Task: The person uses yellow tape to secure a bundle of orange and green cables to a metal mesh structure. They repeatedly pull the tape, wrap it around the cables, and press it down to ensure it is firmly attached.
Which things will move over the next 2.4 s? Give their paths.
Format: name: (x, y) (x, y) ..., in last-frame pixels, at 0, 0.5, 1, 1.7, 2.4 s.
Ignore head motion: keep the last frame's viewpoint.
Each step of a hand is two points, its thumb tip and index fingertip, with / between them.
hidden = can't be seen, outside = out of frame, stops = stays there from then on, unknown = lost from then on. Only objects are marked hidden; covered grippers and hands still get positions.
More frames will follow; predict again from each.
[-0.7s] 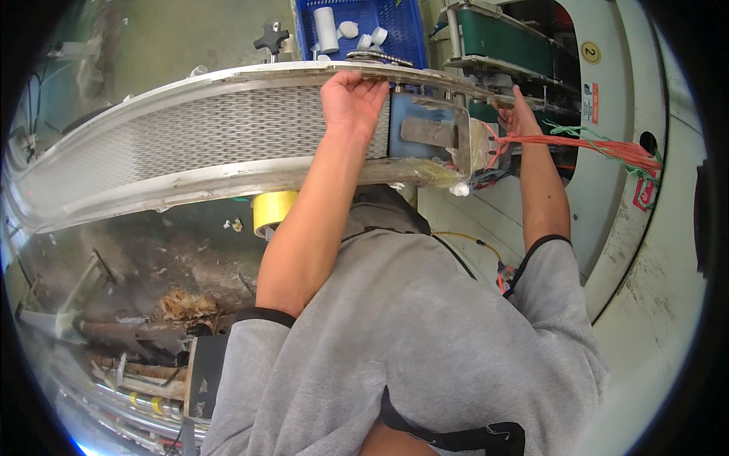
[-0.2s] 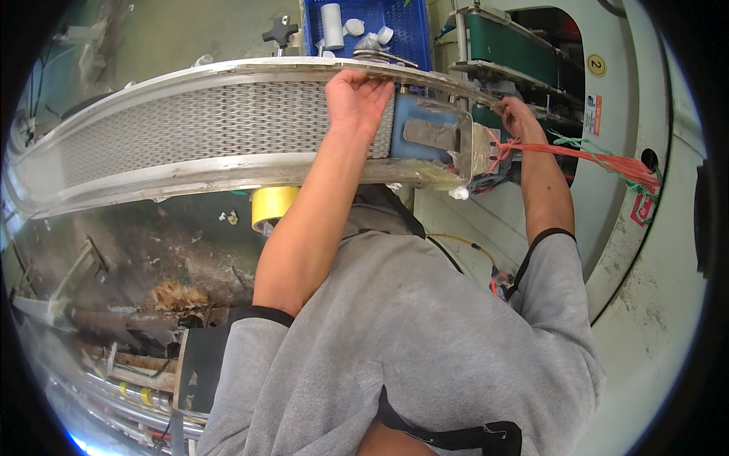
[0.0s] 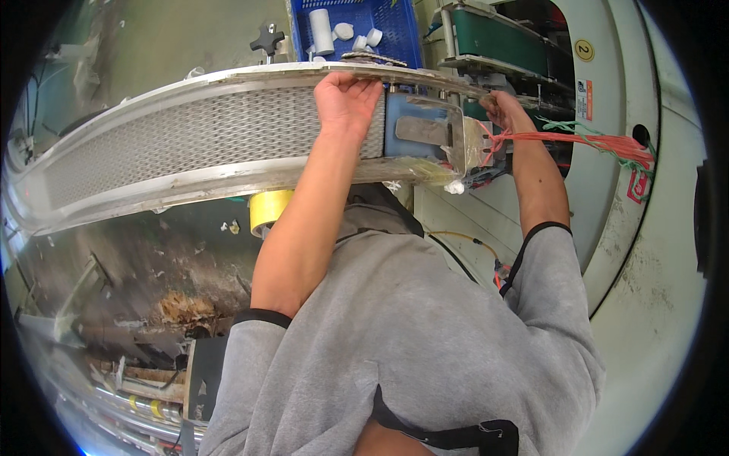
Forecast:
left hand: (346, 73)/(362, 67) (344, 72)/(363, 67) (342, 73)/(361, 69) (382, 63)/(403, 60) (234, 228)/(239, 217)
right hand: (490, 94)/(486, 98) (486, 81)/(469, 92) (491, 76)/(465, 92) (524, 79)/(518, 90) (311, 228)/(317, 181)

